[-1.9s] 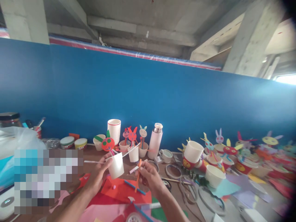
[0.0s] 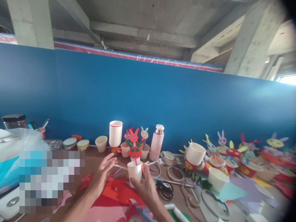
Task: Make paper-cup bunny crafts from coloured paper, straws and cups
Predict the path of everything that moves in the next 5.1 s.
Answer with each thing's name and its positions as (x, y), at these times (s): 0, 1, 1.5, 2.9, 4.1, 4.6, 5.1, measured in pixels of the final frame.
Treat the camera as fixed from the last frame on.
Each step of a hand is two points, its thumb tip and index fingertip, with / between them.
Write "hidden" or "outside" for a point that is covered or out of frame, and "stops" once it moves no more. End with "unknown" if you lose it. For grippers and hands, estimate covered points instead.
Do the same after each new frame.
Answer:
white paper cup with green-eared red bunny: (135, 173) (129, 176) (125, 179) (118, 168) (112, 159) (114, 161) (114, 160)
orange pen: (143, 171) (137, 178) (133, 182) (132, 180) (132, 180) (132, 180) hidden
purple straw: (152, 170) (152, 170) (152, 170) hidden (133, 169) stops
left hand: (113, 159)/(114, 155) (127, 168)/(128, 169) (126, 168)/(127, 174) (113, 157)/(114, 160) (106, 157)/(107, 155) (106, 159)/(107, 157) (107, 155)/(109, 150)
right hand: (133, 179)/(140, 164) (127, 187)/(134, 168) (126, 192)/(129, 171) (153, 169)/(148, 171) (145, 174)/(143, 178) (140, 175)/(136, 177) (141, 174)/(137, 175)

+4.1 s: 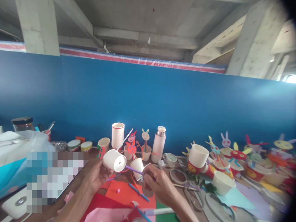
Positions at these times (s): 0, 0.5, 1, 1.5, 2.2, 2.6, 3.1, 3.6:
white paper cup with green-eared red bunny: (114, 161) (116, 162) (117, 161) (121, 167) (128, 178) (134, 175) stops
purple straw: (135, 171) (131, 171) (133, 170) (133, 177) hidden hidden hidden hidden
left hand: (108, 159)/(110, 156) (109, 160)/(110, 159) (110, 157)/(111, 152) (116, 156)/(118, 157) (121, 174)/(123, 167) (122, 182)/(130, 181) (122, 180)/(132, 175) (121, 179)/(128, 168)
right hand: (147, 175)/(144, 180) (142, 177)/(138, 179) (143, 176)/(139, 177) (136, 181)/(133, 183) (131, 186)/(127, 184) (134, 183)/(132, 175) (134, 185)/(131, 179) (135, 183)/(132, 180)

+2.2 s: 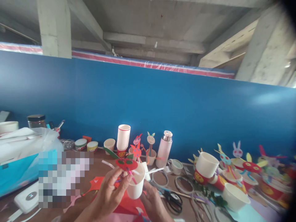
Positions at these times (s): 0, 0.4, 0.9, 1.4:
white paper cup with green-eared red bunny: (135, 182) (140, 180) stops
left hand: (128, 177)/(131, 171) (130, 187)/(139, 186) (129, 184)/(139, 180) (128, 183)/(136, 172)
right hand: (137, 191)/(133, 188) (140, 188)/(138, 180) (139, 190)/(136, 184) (140, 188)/(137, 184)

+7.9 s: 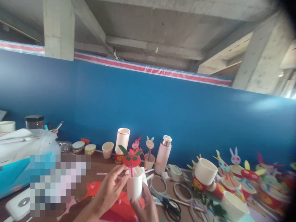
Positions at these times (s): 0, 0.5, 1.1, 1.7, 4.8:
white paper cup with green-eared red bunny: (134, 183) (141, 176) (128, 176) (121, 168) (139, 197)
purple straw: hidden hidden (132, 195) (128, 189) (114, 187)
left hand: (129, 174)/(132, 168) (135, 181)/(132, 190) (131, 172)/(134, 171) (123, 164)/(125, 162) unknown
right hand: (132, 198)/(136, 180) (138, 188)/(138, 178) (132, 200)/(134, 182) (131, 198)/(128, 203) (142, 188)/(133, 179)

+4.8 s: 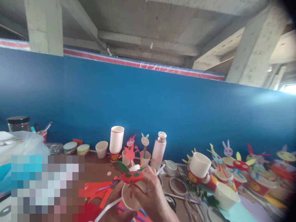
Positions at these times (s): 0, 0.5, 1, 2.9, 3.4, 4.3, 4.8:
white paper cup with green-eared red bunny: (131, 196) (131, 190) (132, 187) (122, 210) (115, 200) (116, 200) (119, 196)
right hand: (135, 187)/(125, 178) (136, 178)/(132, 173) (145, 166)/(144, 163) (128, 183)/(123, 180) (132, 179)/(129, 175) (130, 184)/(126, 190) (132, 180)/(127, 188)

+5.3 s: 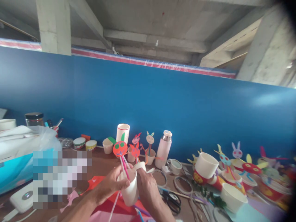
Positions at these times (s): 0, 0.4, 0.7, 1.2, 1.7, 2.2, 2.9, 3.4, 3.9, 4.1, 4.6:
white paper cup with green-eared red bunny: (129, 187) (129, 184) (126, 177) (126, 171) (125, 170) (126, 174) (125, 171) (129, 190) (128, 192) (126, 190) (125, 192)
left hand: (131, 181)/(133, 167) (129, 178)/(130, 166) (128, 169)/(127, 163) (129, 168)/(126, 165) (129, 173)/(129, 171) (127, 168)/(130, 165) (127, 172)/(130, 164) (129, 200)/(137, 181) (126, 199)/(134, 177) (122, 201)/(133, 173) (124, 204)/(133, 165)
right hand: (141, 174)/(135, 177) (140, 172)/(136, 179) (143, 170)/(139, 164) (118, 187)/(111, 194) (109, 198)/(109, 199) (109, 200)/(111, 201) (109, 208)/(110, 200) (145, 180)/(136, 168) (142, 179)/(138, 181) (141, 179)/(137, 183) (138, 180)/(138, 187)

